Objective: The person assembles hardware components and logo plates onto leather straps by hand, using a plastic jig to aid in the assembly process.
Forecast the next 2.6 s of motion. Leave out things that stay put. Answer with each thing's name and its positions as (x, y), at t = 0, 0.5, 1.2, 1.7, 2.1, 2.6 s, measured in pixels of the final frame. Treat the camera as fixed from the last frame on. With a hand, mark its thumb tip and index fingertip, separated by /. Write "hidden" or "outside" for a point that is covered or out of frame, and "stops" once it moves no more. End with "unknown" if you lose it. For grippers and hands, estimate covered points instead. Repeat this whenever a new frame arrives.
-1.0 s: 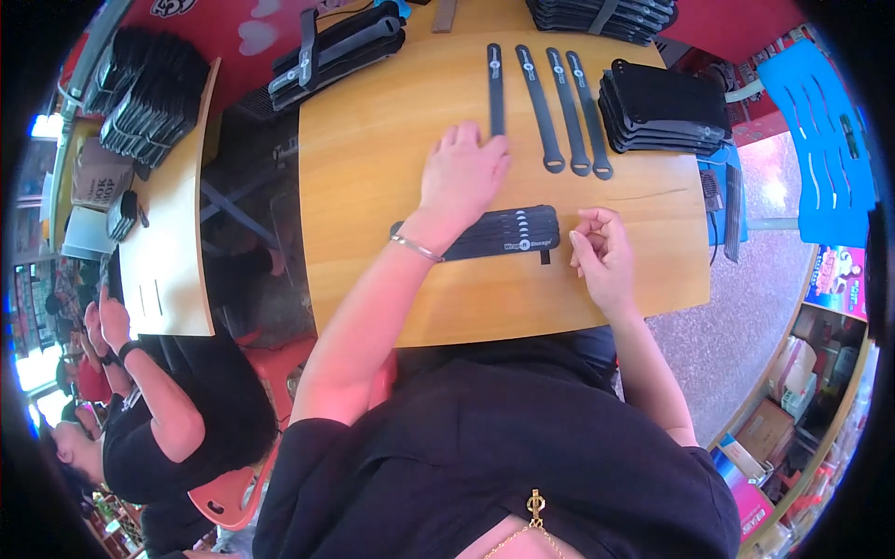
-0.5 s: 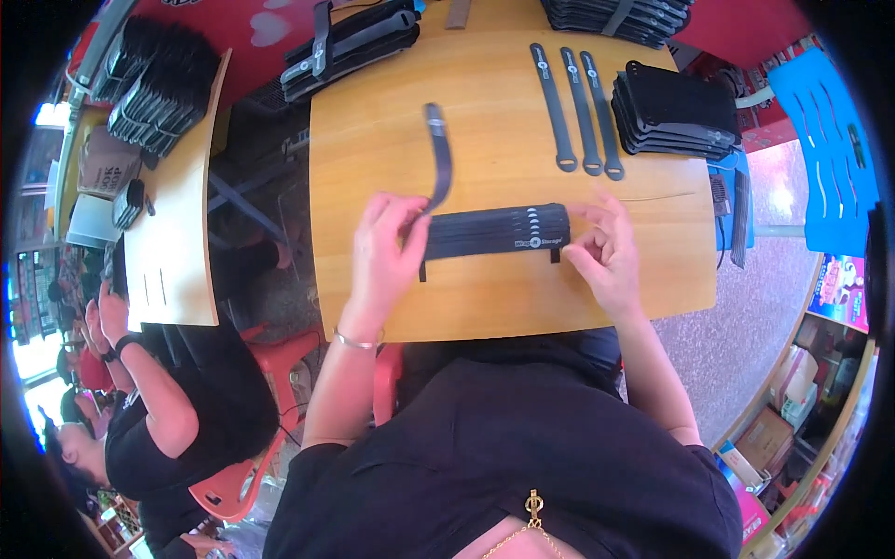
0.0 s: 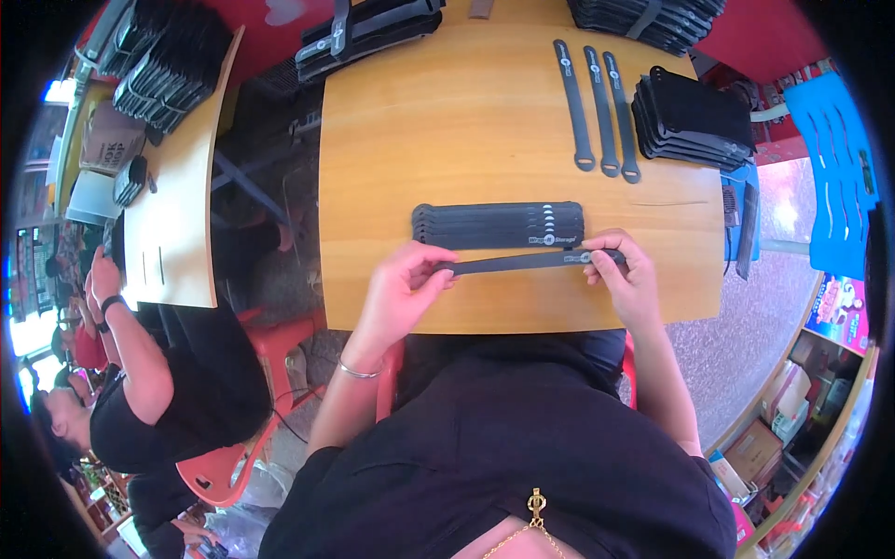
black strap with white logo: (523, 261) (503, 248) stops
left hand: (452, 269)/(457, 255) (425, 247)/(424, 244) (422, 244)/(419, 245) stops
right hand: (594, 253)/(594, 241) (587, 247)/(591, 235) (579, 246)/(594, 239) stops

